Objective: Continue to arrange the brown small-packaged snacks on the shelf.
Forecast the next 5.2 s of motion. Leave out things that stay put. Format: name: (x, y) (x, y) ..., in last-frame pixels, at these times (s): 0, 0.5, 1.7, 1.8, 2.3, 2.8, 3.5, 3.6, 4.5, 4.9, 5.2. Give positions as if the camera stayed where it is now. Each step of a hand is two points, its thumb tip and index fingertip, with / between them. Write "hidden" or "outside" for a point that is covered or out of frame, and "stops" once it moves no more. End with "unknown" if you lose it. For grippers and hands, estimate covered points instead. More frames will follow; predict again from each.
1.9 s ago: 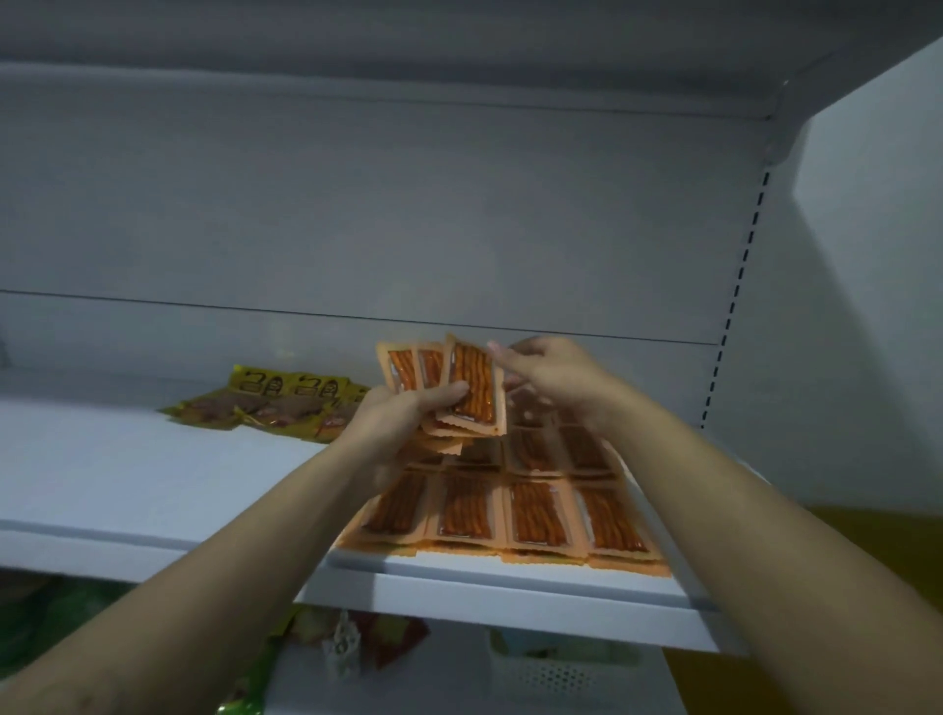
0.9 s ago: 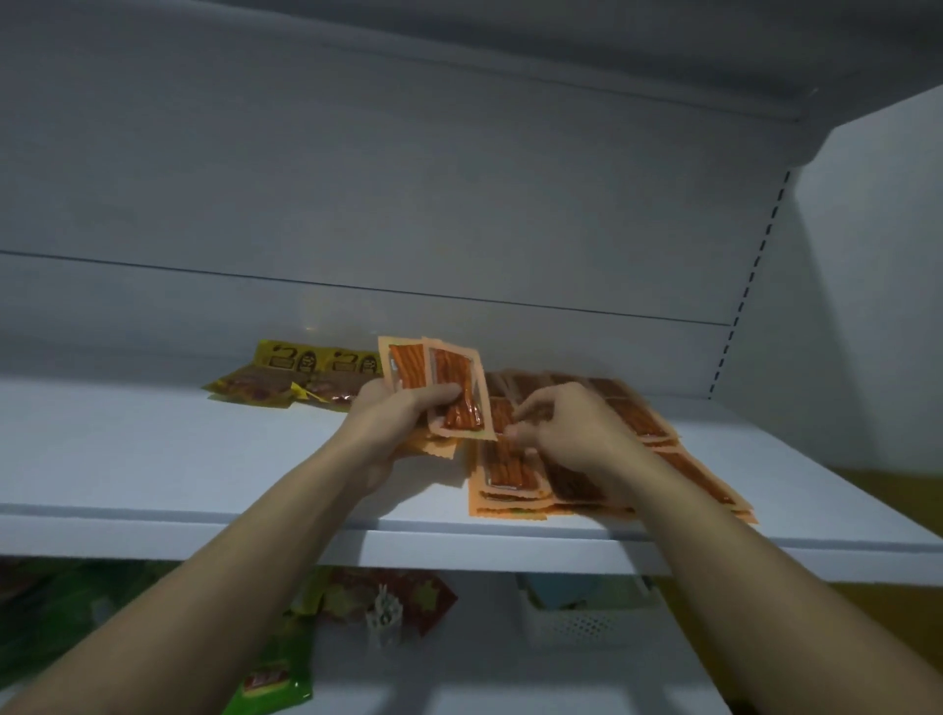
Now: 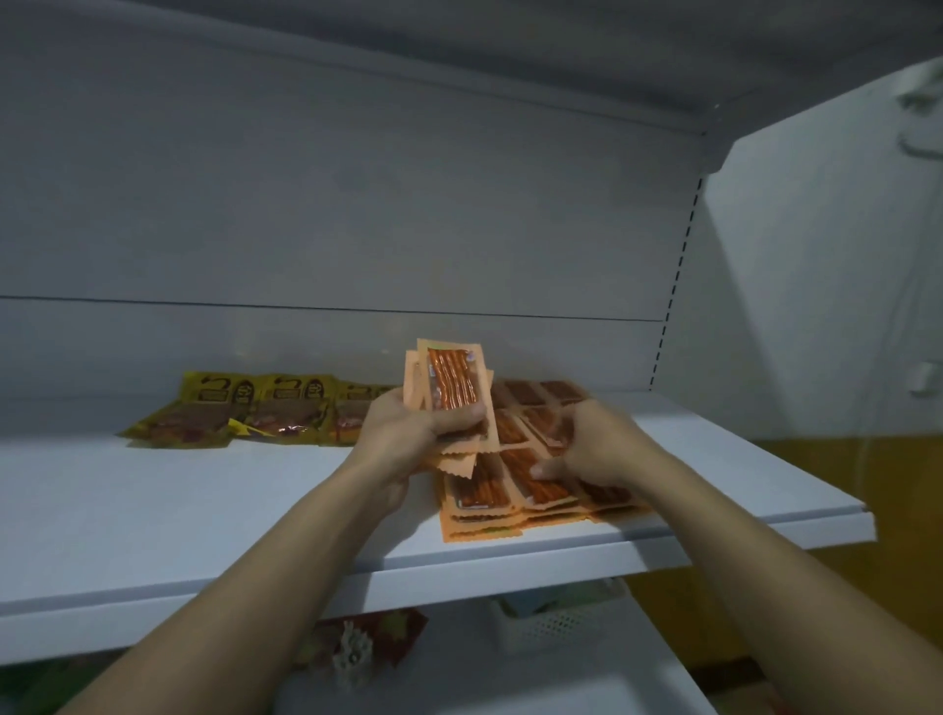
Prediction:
stack of orange-brown snack packets: (442, 404) (519, 375) (593, 410) (605, 420) (585, 427) (564, 394) (396, 336) (386, 339) (412, 346) (432, 360) (443, 353)
orange-brown snack packet: (457, 388) (554, 363) (591, 476) stops
orange-brown snack packet: hidden (513, 373) (596, 397) (610, 403) (634, 463) (641, 465) stops
orange-brown snack packet: hidden hidden hidden (603, 420) (591, 421) (573, 386) (463, 366) (450, 378) (483, 395) stops
orange-brown snack packet: hidden hidden hidden hidden hidden hidden (402, 333) (393, 337) (433, 334) (487, 387) (490, 391)
left hand: (487, 413)/(467, 400) (541, 383)/(550, 384) (634, 401)/(622, 408) (624, 411)/(631, 418) (603, 428)/(599, 423) (592, 389)/(566, 392) (406, 337)/(405, 337) (399, 337)/(395, 338) (437, 329)/(437, 339) (432, 369)/(440, 359) (441, 355)/(439, 350)
right hand: (526, 469)/(546, 442) (550, 360)/(552, 359) (627, 411)/(629, 387) (643, 414)/(648, 394) (661, 455)/(670, 454) (638, 367)/(621, 369) (460, 362)/(478, 366) (445, 370)/(463, 374) (429, 330)/(434, 349) (480, 385)/(498, 384) (478, 350)/(486, 364)

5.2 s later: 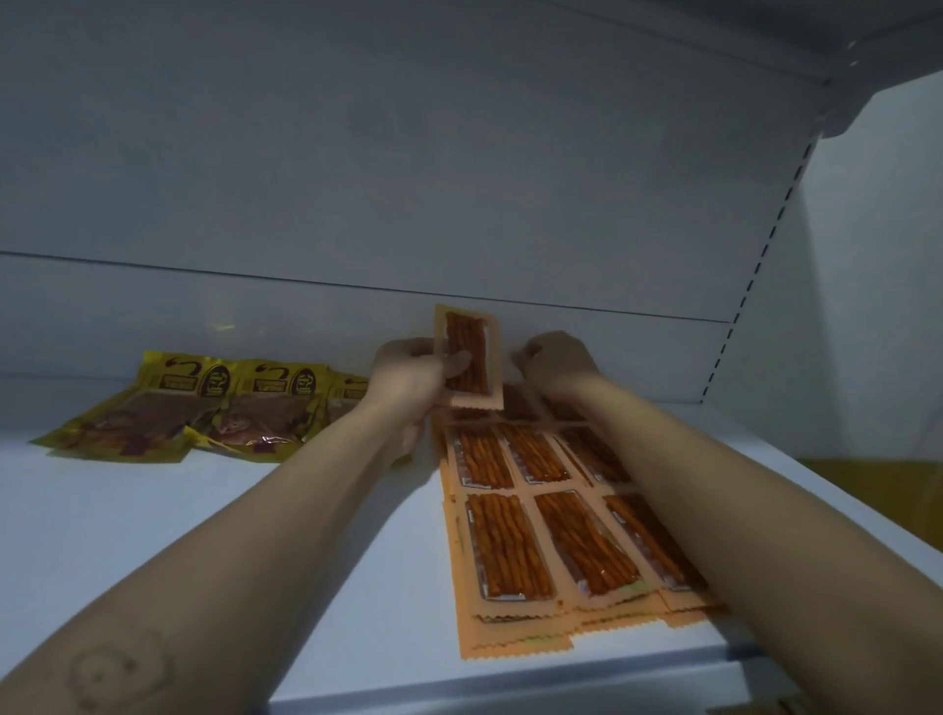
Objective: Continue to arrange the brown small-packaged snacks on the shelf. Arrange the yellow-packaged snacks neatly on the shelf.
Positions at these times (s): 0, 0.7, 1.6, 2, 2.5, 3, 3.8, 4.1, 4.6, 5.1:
stack of orange-brown snack packets: (469, 357) (562, 394) (564, 398) (564, 398) hidden hidden hidden hidden hidden hidden
left hand: (466, 360)/(465, 354) (486, 414)/(478, 398) (528, 396)/(514, 363) (543, 385)/(514, 339) (310, 533)/(271, 458) unknown
right hand: (510, 349)/(518, 367) (563, 392)/(580, 384) (565, 378)/(581, 326) (597, 366)/(616, 295) (330, 543)/(342, 406) outside unknown

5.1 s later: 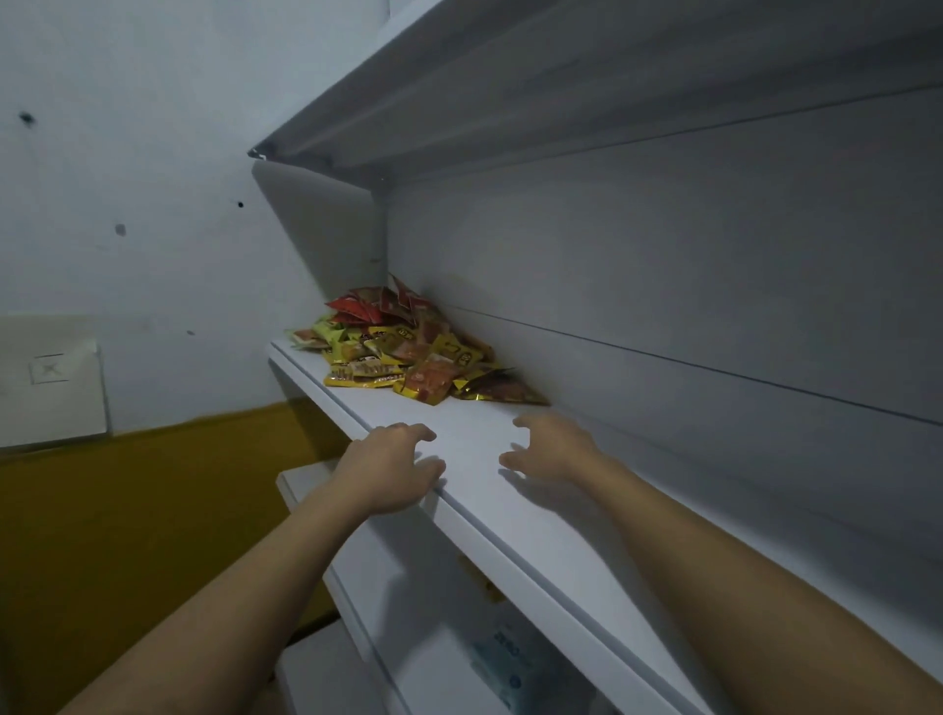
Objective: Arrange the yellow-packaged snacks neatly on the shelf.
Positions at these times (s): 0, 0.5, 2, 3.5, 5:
bunch of yellow foil snack packets: (433, 374) (434, 360) (466, 358) (450, 346) (576, 389)
left hand: (445, 454)/(436, 428) (421, 379)/(416, 370) (430, 371)/(424, 351) (427, 360)/(429, 342) (514, 410)/(523, 414)
right hand: (501, 456)/(515, 415) (450, 381)/(463, 365) (462, 364)/(481, 357) (448, 354)/(462, 352) (571, 379)/(571, 391)

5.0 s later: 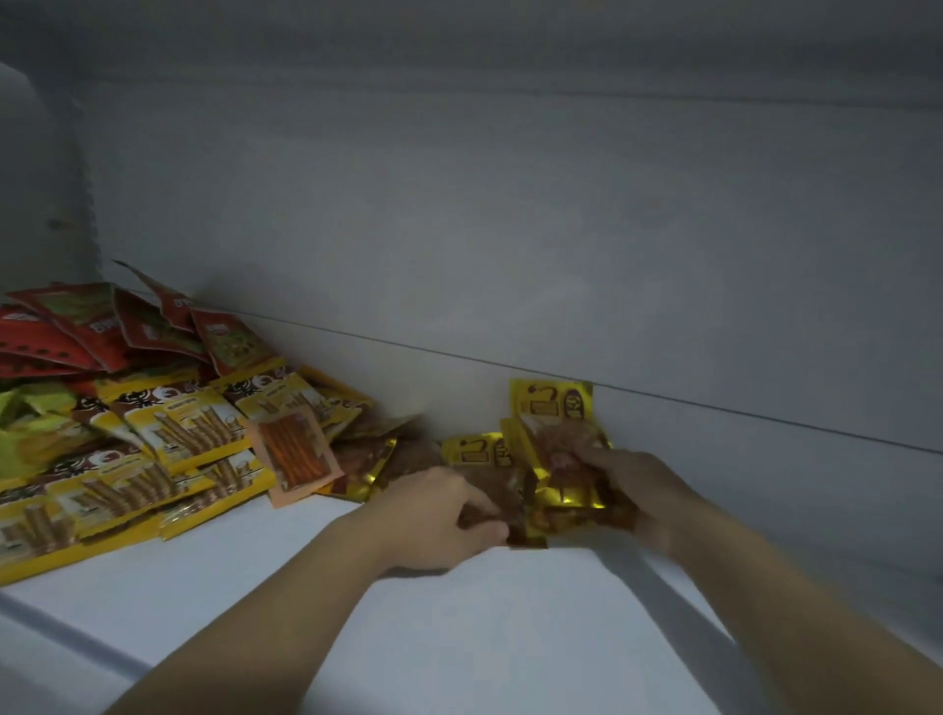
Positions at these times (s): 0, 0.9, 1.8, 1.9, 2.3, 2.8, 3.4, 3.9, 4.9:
bunch of yellow foil snack packets: (563, 457) (492, 465) (506, 458) (504, 453) (488, 453) (494, 462) (528, 463) (532, 458) (591, 429)
yellow foil snack packet: hidden hidden hidden hidden (390, 443) (402, 450) (447, 491) (439, 493) (538, 427)
orange-brown snack packet: (295, 454) (295, 454) (295, 454) (295, 454) (295, 454) (295, 454) (303, 466) (308, 474) (294, 528)
left hand: (505, 523)/(496, 513) (405, 449)/(401, 448) (465, 479)/(436, 418) (470, 460)/(428, 396) (482, 414)/(478, 415) (388, 455)/(389, 408) (433, 443)/(449, 456) (439, 501)/(435, 459) (559, 411)/(550, 407)
right hand: (570, 449)/(557, 460) (492, 449)/(503, 460) (521, 447)/(514, 443) (517, 450)/(511, 441) (485, 459)/(493, 431) (491, 454)/(507, 439) (535, 453)/(533, 435) (541, 445)/(537, 430) (597, 427)/(602, 401)

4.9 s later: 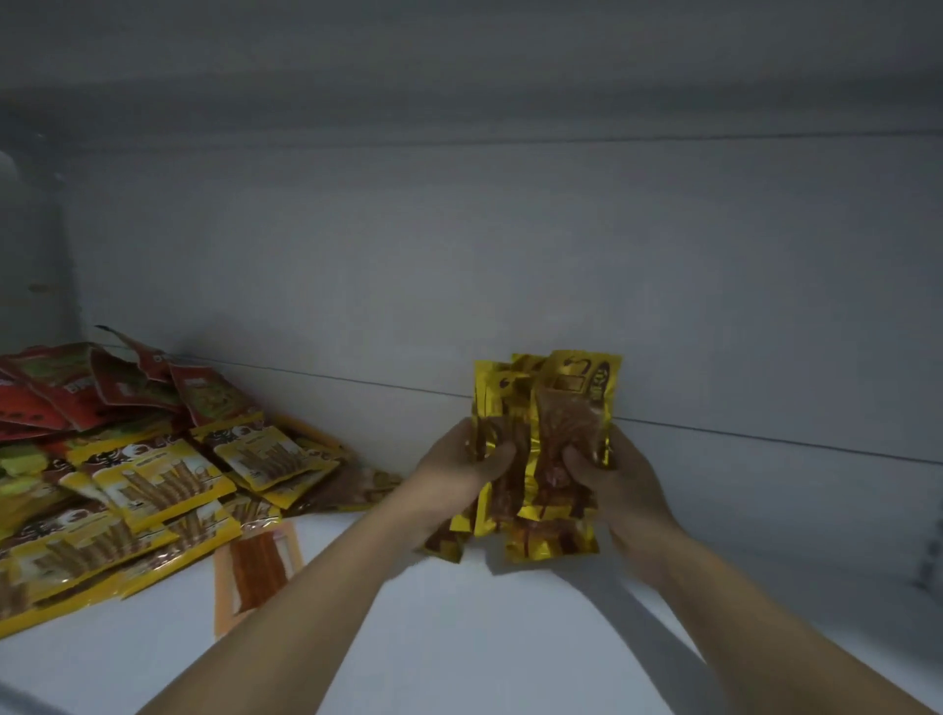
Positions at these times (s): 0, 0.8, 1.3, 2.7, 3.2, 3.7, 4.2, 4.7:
bunch of yellow foil snack packets: (553, 456) (591, 495) (609, 491) (608, 512) (612, 500) (613, 500) (609, 506) (617, 506)
left hand: (518, 440)/(512, 437) (549, 499)/(539, 468) (496, 445)/(533, 448) (568, 516)/(580, 505) (529, 472)/(526, 461) (519, 472)/(529, 470) (537, 449)/(556, 472) (577, 518)/(570, 474)
right hand: (560, 453)/(563, 428) (576, 536)/(595, 495) (598, 524)/(605, 502) (589, 548)/(600, 509) (589, 530)/(611, 499) (601, 532)/(612, 493) (595, 536)/(592, 496) (593, 536)/(590, 498)

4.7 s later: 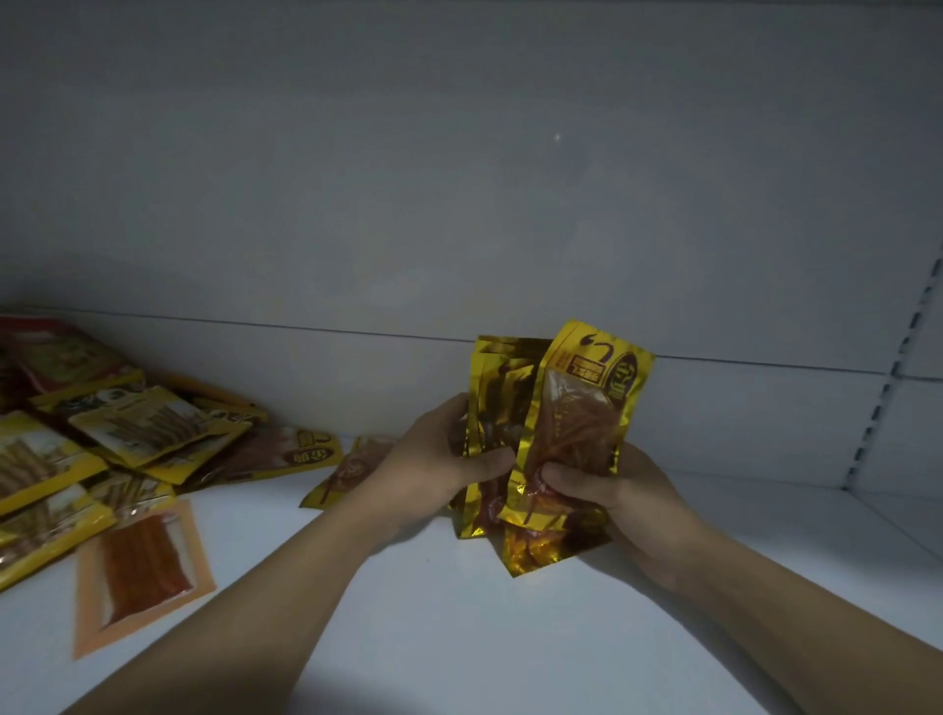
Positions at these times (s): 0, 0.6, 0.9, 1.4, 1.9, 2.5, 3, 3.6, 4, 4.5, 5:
bunch of yellow foil snack packets: (563, 441) (575, 437) (574, 438) (410, 427) (416, 431) (574, 421) (693, 494) (671, 489) (800, 482) outside outside
second bunch of yellow foil snack packets: hidden hidden (439, 406) (264, 383) (318, 440) (453, 418) (522, 449) (530, 464) (559, 444) (895, 455) outside
yellow foil snack packet: (349, 473) (349, 473) (349, 473) (349, 473) (274, 502) hidden hidden hidden hidden hidden hidden
left hand: (521, 459)/(511, 411) (538, 479)/(524, 416) (460, 419)/(449, 374) (295, 363)/(283, 374) (358, 417)/(332, 446) (477, 417)/(476, 392) (536, 467)/(517, 415) (556, 511)/(540, 446) (588, 478)/(570, 437) outside/(909, 420) outside
right hand: (540, 476)/(533, 435) (550, 473)/(551, 434) (537, 466)/(550, 449) (373, 435)/(391, 430) (383, 459)/(384, 461) (533, 432)/(540, 429) (651, 508)/(674, 467) (626, 517)/(642, 476) (746, 514)/(764, 465) outside outside

